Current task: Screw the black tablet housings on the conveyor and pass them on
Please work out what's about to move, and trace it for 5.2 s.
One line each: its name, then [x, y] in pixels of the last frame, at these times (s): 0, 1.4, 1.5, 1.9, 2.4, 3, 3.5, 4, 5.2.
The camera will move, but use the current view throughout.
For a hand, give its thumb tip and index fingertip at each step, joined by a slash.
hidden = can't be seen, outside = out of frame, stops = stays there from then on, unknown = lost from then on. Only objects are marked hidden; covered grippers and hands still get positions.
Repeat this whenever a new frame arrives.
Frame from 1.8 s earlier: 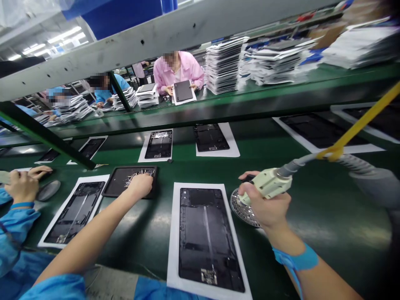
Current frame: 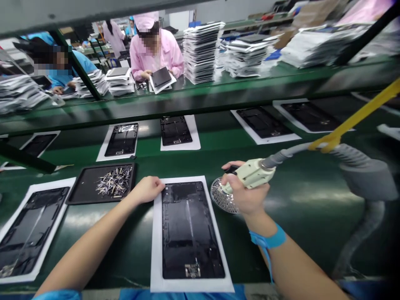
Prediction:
pale green electric screwdriver: [252, 174] [237, 168] [209, 167] [174, 167] [206, 167] [255, 168] [249, 162] [247, 163] [207, 208]
black tablet housing on white sheet: [189, 228] [189, 228] [189, 228] [189, 228] [189, 228] [187, 229] [187, 194] [161, 120] [161, 120]
left hand: [164, 185]/[160, 192] [166, 185]/[163, 191] [167, 185]/[163, 191] [167, 186]/[161, 192] [166, 186]/[161, 191] [181, 183]/[178, 177] [183, 161]/[182, 163] [183, 161]/[182, 164] [187, 160]/[185, 163]
right hand: [227, 173]/[230, 168] [210, 168]/[213, 162] [188, 169]/[191, 163] [159, 172]/[162, 164] unknown

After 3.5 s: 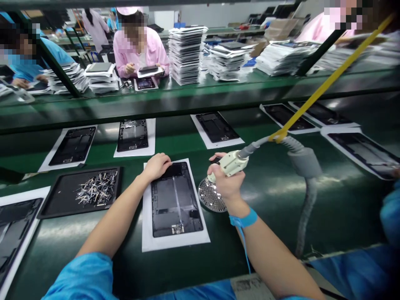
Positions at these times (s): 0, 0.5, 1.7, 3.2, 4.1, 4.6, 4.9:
pale green electric screwdriver: [231, 163] [228, 164] [194, 211] [236, 184] [233, 182] [231, 182] [230, 179]
black tablet housing on white sheet: [174, 199] [103, 144] stops
black tablet housing on white sheet: [133, 135] [133, 135] [133, 135] [133, 135] [133, 135] [112, 135] [96, 135]
left hand: [170, 163]/[169, 165] [170, 163]/[169, 165] [174, 162]/[172, 164] [126, 139]/[125, 142] [100, 153]/[99, 154] unknown
right hand: [211, 164]/[215, 157] [209, 164]/[214, 157] [174, 221]/[171, 205] [212, 184]/[212, 177] [209, 183]/[210, 175] stops

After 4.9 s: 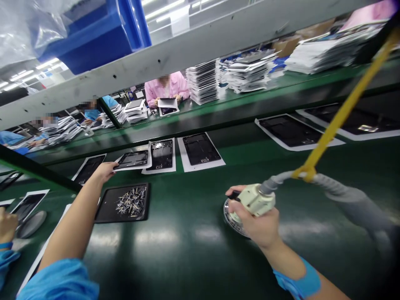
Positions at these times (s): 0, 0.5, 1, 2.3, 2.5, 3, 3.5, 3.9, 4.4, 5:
pale green electric screwdriver: [255, 200] [254, 194] [255, 196] [257, 197] [255, 197] [256, 196] [263, 194] [254, 190] [250, 189] [235, 192]
black tablet housing on white sheet: [133, 158] [192, 240] [203, 263] stops
left hand: [121, 163]/[119, 165] [165, 247]/[164, 237] [179, 280]/[180, 264] [118, 197]/[119, 198] [156, 208]/[159, 209] [173, 212]/[176, 214] [173, 205]/[174, 209] stops
right hand: [230, 200]/[231, 193] [231, 196]/[232, 189] [231, 197]/[232, 191] [232, 196]/[233, 196] [231, 197]/[232, 193] [231, 197]/[232, 190] [237, 194]/[240, 188] [229, 189]/[232, 184] [226, 189]/[230, 184] [212, 191]/[215, 186]

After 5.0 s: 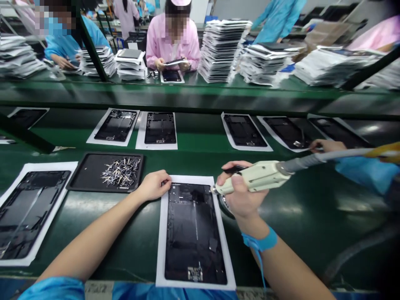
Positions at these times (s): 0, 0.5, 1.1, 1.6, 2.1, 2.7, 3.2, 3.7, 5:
pale green electric screwdriver: [258, 177] [185, 170] [181, 168] [281, 175] [270, 173] [268, 173] [239, 198] [229, 204] [274, 188]
black tablet housing on white sheet: [193, 232] [193, 232] [193, 232] [190, 230] [192, 217] [192, 217] [193, 191] [193, 189] [185, 138]
left hand: [168, 182]/[169, 186] [170, 182]/[170, 185] [169, 182]/[169, 185] [193, 185]/[191, 177] [195, 173]/[192, 176] [192, 174]/[189, 176] [189, 155]/[189, 158] [189, 156]/[189, 158] [146, 135]/[147, 136]
right hand: [228, 173]/[231, 168] [167, 173]/[172, 164] [167, 172]/[170, 163] [251, 170]/[256, 165] [244, 169]/[250, 164] [243, 169]/[249, 164] [219, 200]/[218, 186] [206, 211]/[204, 194] [246, 182]/[246, 177]

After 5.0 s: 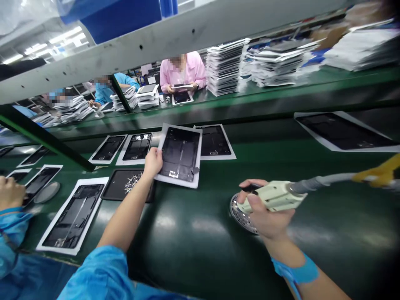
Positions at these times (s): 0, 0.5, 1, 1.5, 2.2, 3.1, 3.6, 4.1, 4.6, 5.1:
pale green electric screwdriver: [275, 197] [271, 195] [271, 194] [268, 188] [270, 186] [266, 188] [267, 186] [267, 189] [270, 186] [266, 185]
black tablet housing on white sheet: [179, 153] [159, 145] stops
black tablet housing on white sheet: [137, 147] [137, 147] [132, 145] [179, 187] [204, 240] stops
left hand: [159, 152]/[160, 153] [141, 155]/[144, 152] [130, 161]/[131, 162] [179, 213]/[183, 219] [190, 246]/[193, 244] [139, 190]/[141, 193] [169, 192]/[171, 192] [177, 193]/[178, 198] [181, 196]/[182, 195] [180, 190]/[181, 193]
right hand: [245, 191]/[247, 185] [246, 189]/[245, 184] [244, 188]/[246, 183] [244, 184]/[247, 179] [243, 185]/[246, 180] [242, 185]/[245, 180] [242, 186]/[244, 180] [242, 186]/[245, 181] [245, 183]/[249, 176] [241, 183]/[245, 176]

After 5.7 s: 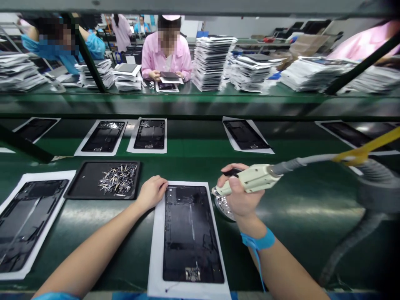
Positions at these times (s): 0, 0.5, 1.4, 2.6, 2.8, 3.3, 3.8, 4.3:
pale green electric screwdriver: [252, 179] [178, 171] [221, 167] [250, 178] [250, 179] [249, 196] [221, 211] [225, 206]
left hand: [165, 184]/[167, 187] [165, 185]/[165, 189] [169, 183]/[170, 183] [186, 166]/[185, 168] [186, 166]/[184, 169] [187, 162]/[186, 164] [187, 162]/[186, 165] [175, 186]/[162, 182]
right hand: [224, 175]/[227, 169] [162, 175]/[164, 167] [198, 168]/[201, 162] [227, 177]/[232, 170] [226, 177]/[231, 171] [226, 197]/[224, 186] [201, 217]/[199, 201] [206, 212]/[204, 197]

